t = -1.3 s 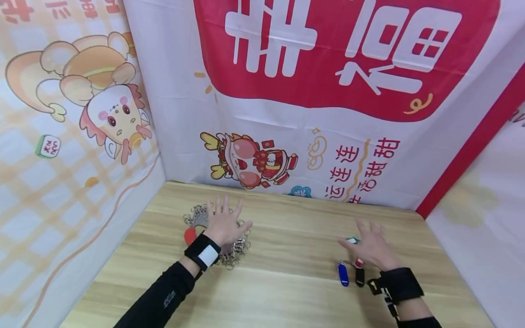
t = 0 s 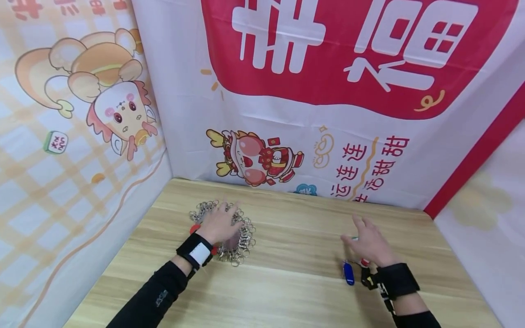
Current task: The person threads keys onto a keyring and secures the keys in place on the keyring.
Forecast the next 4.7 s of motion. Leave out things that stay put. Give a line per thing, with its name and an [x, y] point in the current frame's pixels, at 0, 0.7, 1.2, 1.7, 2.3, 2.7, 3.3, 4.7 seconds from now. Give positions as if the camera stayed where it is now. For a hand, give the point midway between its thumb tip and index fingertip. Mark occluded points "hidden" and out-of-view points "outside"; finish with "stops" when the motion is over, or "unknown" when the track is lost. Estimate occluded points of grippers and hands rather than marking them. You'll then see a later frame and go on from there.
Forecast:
metal key organizer with red handle and many rings: [226, 234] [226, 234] [224, 232] [225, 232] [223, 229] [226, 230] [228, 227] [284, 273]
left hand: [236, 213] [195, 230] [196, 233] [196, 233] [200, 221] [205, 222] [213, 220] [267, 256]
right hand: [343, 225] [340, 237] [340, 241] [338, 243] [335, 244] [335, 246] [335, 248] [334, 251]

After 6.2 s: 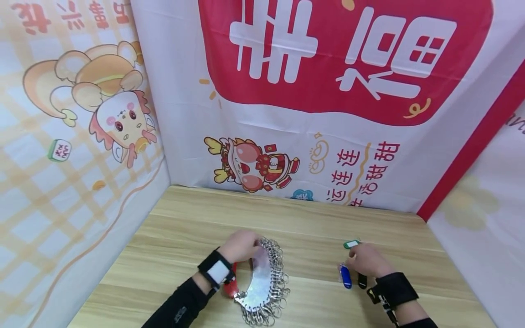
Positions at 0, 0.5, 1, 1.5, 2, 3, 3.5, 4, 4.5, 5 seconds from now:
key with blue tag: [346, 276] [344, 277] [346, 278] [344, 280] [337, 265] [312, 253] [315, 253] [305, 235] [304, 235] [293, 239]
left hand: [255, 250] [269, 251] [274, 248] [276, 247] [274, 245] [273, 241] [270, 243] [275, 246] [279, 246] [277, 242]
right hand: [343, 260] [336, 267] [337, 264] [333, 265] [328, 251] [309, 241] [307, 240] [295, 237] [292, 238] [282, 242]

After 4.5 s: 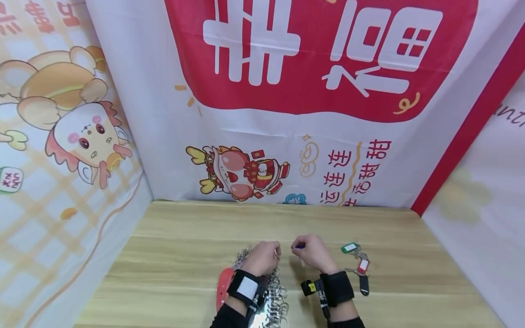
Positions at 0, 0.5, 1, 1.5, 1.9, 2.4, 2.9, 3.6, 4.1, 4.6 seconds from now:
key with blue tag: [299, 246] [287, 250] [282, 254] [283, 256] [284, 256] [284, 260] [284, 260] [283, 267] stops
right hand: [287, 249] [276, 254] [272, 258] stops

